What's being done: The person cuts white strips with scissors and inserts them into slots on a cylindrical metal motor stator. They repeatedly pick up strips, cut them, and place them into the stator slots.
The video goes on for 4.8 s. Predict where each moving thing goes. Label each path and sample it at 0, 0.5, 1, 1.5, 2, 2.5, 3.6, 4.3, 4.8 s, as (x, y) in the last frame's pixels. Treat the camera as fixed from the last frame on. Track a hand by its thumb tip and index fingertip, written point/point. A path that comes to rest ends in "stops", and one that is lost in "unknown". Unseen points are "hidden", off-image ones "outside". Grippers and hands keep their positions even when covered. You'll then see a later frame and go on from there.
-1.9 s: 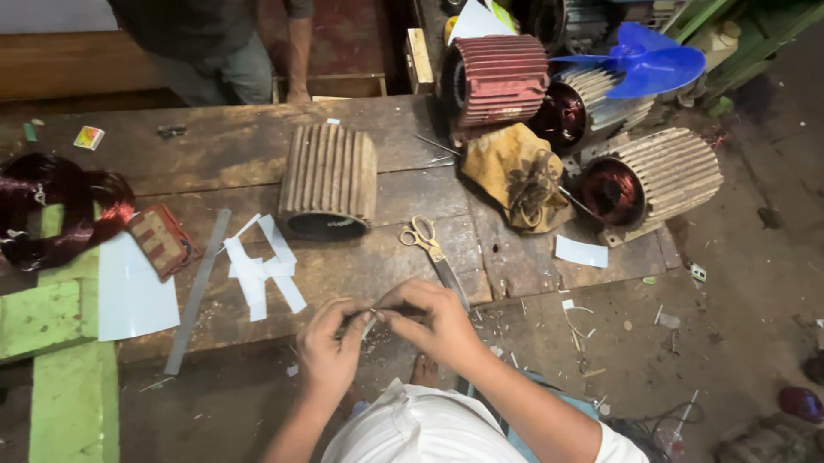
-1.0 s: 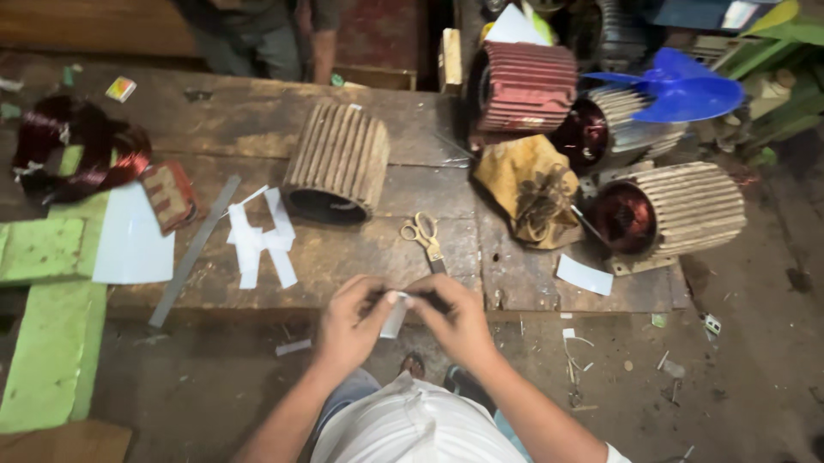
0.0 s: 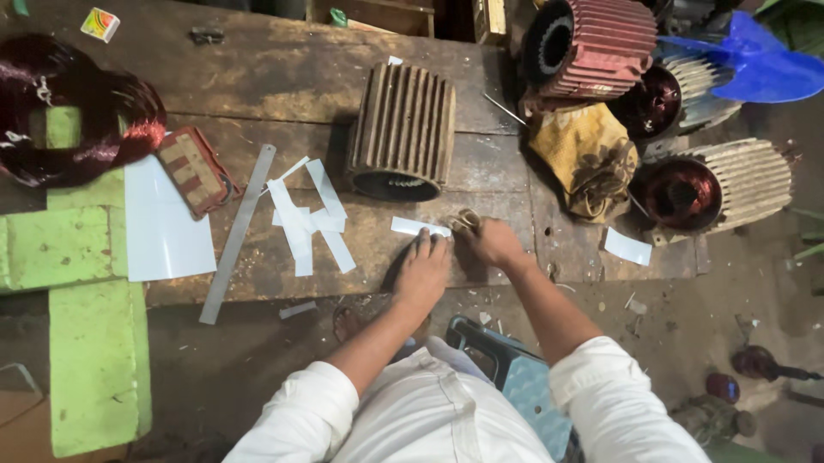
beige ribbed motor stator: (402, 131) (402, 131) (402, 131) (402, 131) (402, 131) (402, 131) (406, 133) (382, 145) (384, 142)
brass-handled scissors: (479, 234) (474, 231) (499, 242) (497, 241) (479, 236) (483, 254) (487, 225) stops
white insulation strip: (420, 228) (420, 230) (463, 257) (420, 209) (422, 228) (420, 227) (504, 210) (416, 202) (415, 202)
left hand: (443, 260)/(448, 230) (449, 259)/(450, 245) (474, 307)/(471, 295) (454, 227)/(455, 224) (442, 265)/(447, 238) (443, 265)/(449, 245) (457, 139)/(453, 122) (404, 139)/(391, 107) (408, 135)/(396, 103)
right hand: (453, 230)/(468, 234) (460, 231)/(455, 215) (464, 234)/(463, 227) (470, 228)/(485, 235) (450, 229)/(465, 229) (467, 238)/(458, 226) (500, 216)/(507, 201) (411, 198)/(414, 190) (400, 189)/(404, 185)

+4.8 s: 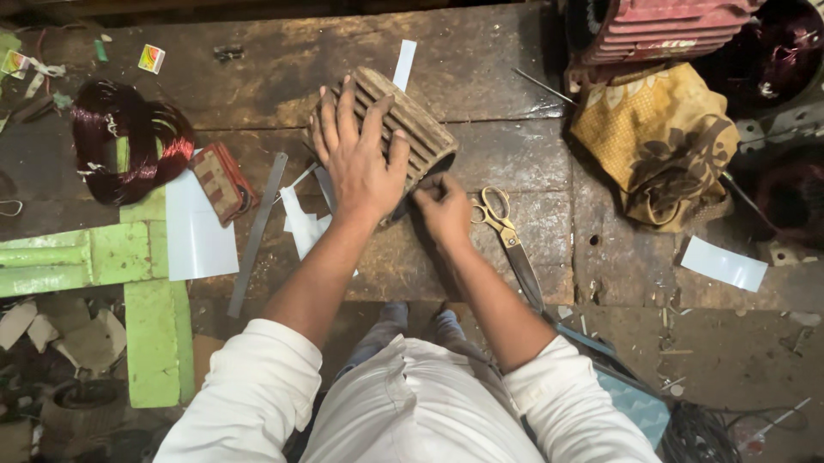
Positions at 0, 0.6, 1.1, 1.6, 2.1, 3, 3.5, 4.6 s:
beige ribbed motor stator: (384, 141) (385, 142) (386, 144) (393, 149) (434, 149) (437, 156) (417, 152) (378, 152)
white insulation strip: hidden hidden hidden hidden hidden hidden (306, 202) (425, 289)
left hand: (400, 135)/(387, 100) (400, 136)/(389, 99) (402, 135)/(387, 99) (355, 171)/(304, 155) (373, 203)/(365, 183) (319, 190)/(312, 182) (321, 216)/(306, 189) (414, 286)/(409, 275)
right hand: (414, 188)/(421, 182) (426, 215)/(434, 203) (414, 198)/(428, 190) (442, 130)/(431, 141) (471, 96)/(467, 105) (477, 152)/(478, 148) (440, 197)/(452, 198) (439, 299)/(431, 285)

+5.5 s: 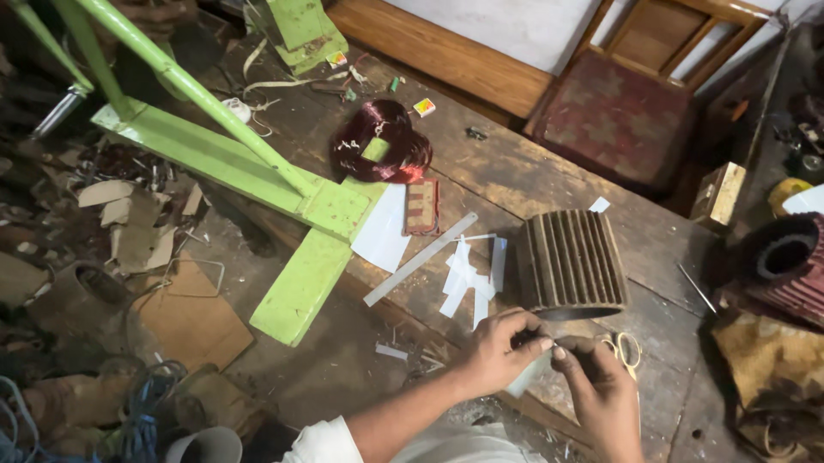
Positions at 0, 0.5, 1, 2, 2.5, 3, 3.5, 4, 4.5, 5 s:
brass-handled scissors: (626, 360) (626, 360) (626, 360) (626, 360) (633, 383) (606, 410) (607, 408) (638, 423) (647, 430) (631, 426)
white insulation strip: (529, 369) (505, 338) (531, 363) (554, 400) (552, 372) (550, 352) (557, 359) (549, 368) (587, 400) (545, 359)
left hand: (549, 343)/(541, 331) (503, 339)/(494, 310) (522, 354)/(527, 346) (559, 376)/(550, 365) (596, 359)/(600, 354) (559, 400)/(577, 375) (556, 410)/(571, 387) (579, 406)/(600, 399) (587, 396)/(570, 379) (578, 396)/(577, 391)
right hand: (560, 357)/(561, 344) (534, 359)/(541, 341) (543, 372)/(545, 364) (572, 395)/(577, 389) (611, 379)/(627, 377) (587, 379)/(597, 374) (586, 400)/(594, 385) (620, 411)/(625, 412) (604, 402)/(609, 395) (617, 409)/(628, 410)

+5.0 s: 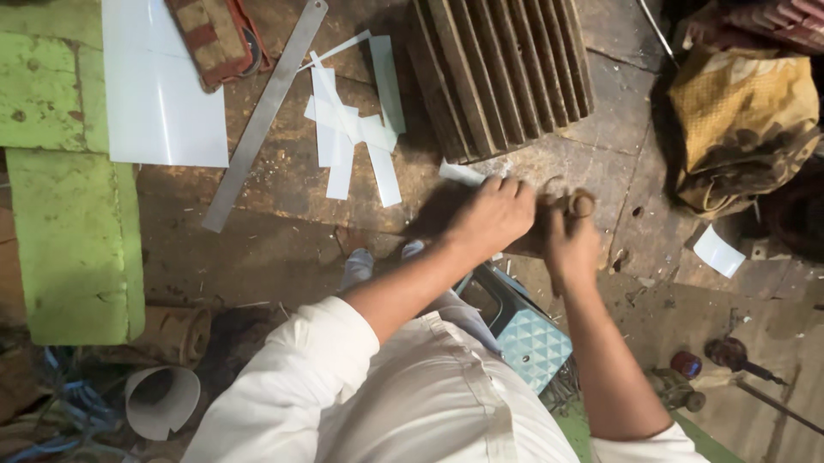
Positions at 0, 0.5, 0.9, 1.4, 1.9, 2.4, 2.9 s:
beige ribbed motor stator: (500, 67) (500, 67) (500, 67) (500, 67) (500, 67) (500, 67) (499, 47)
brass-handled scissors: (569, 216) (543, 201) (537, 232) (559, 184) (581, 203) stops
white insulation strip: (471, 176) (470, 184) (469, 186) (451, 185) (488, 210) (527, 196) (468, 132)
left hand: (514, 208)/(513, 201) (481, 241)/(491, 203) (487, 242)/(492, 212) (493, 215)/(502, 205) (477, 199)/(478, 175) (517, 143)/(515, 117) (499, 70)/(512, 2)
right hand: (554, 202)/(565, 197) (521, 202)/(527, 190) (523, 222)/(525, 198) (539, 183)/(577, 163) (487, 237)/(512, 204) (513, 208)/(535, 180) (470, 125)/(472, 118)

